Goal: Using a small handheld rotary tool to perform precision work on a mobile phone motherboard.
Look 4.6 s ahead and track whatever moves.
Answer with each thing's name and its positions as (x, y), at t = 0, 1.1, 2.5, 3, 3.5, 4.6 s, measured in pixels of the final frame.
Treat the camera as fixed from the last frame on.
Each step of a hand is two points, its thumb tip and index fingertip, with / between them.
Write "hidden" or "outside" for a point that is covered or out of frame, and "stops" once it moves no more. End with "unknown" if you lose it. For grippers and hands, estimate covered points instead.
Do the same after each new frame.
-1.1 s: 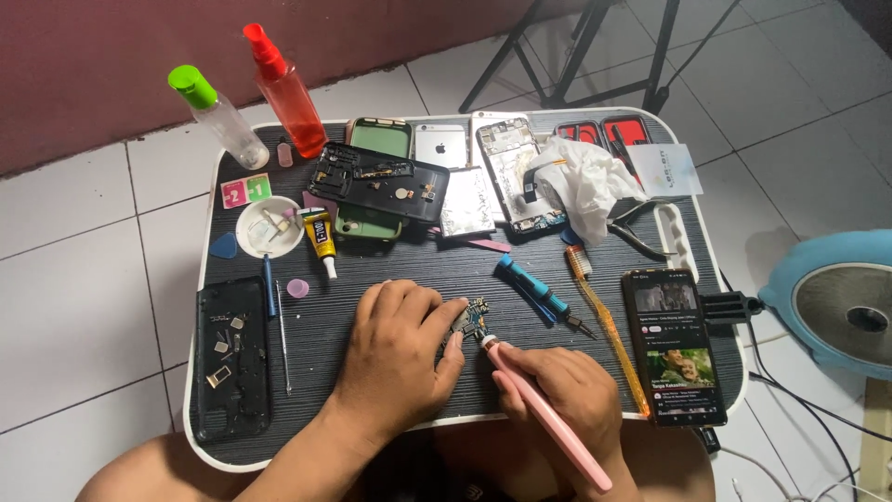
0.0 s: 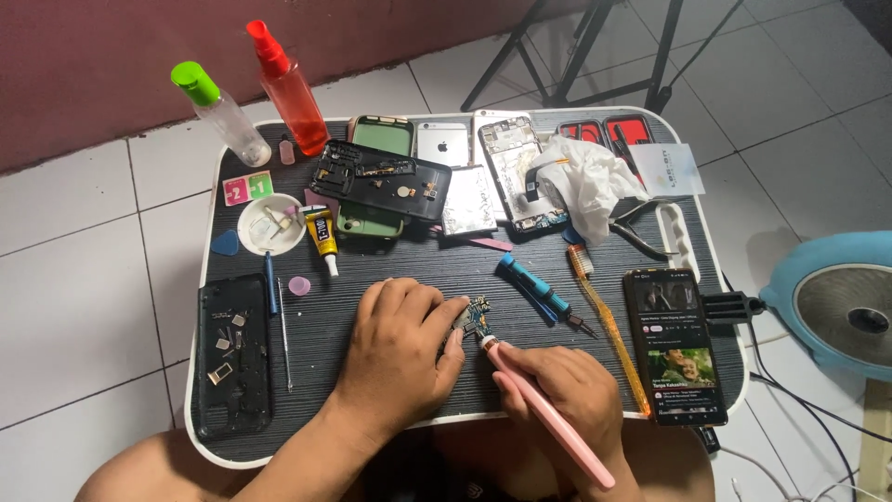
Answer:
pink handheld rotary tool: (549, 413) (548, 412) (566, 380) (570, 364) stops
small phone motherboard: (472, 317) (473, 317) (460, 332) stops
left hand: (460, 334)/(463, 301) (461, 333)/(464, 301) (454, 364)/(464, 300) (454, 367)/(458, 319) (456, 364)/(459, 314) (457, 363)/(459, 311)
right hand: (496, 373)/(501, 350) (497, 372)/(501, 351) (505, 355)/(496, 339) (509, 336)/(508, 334) stops

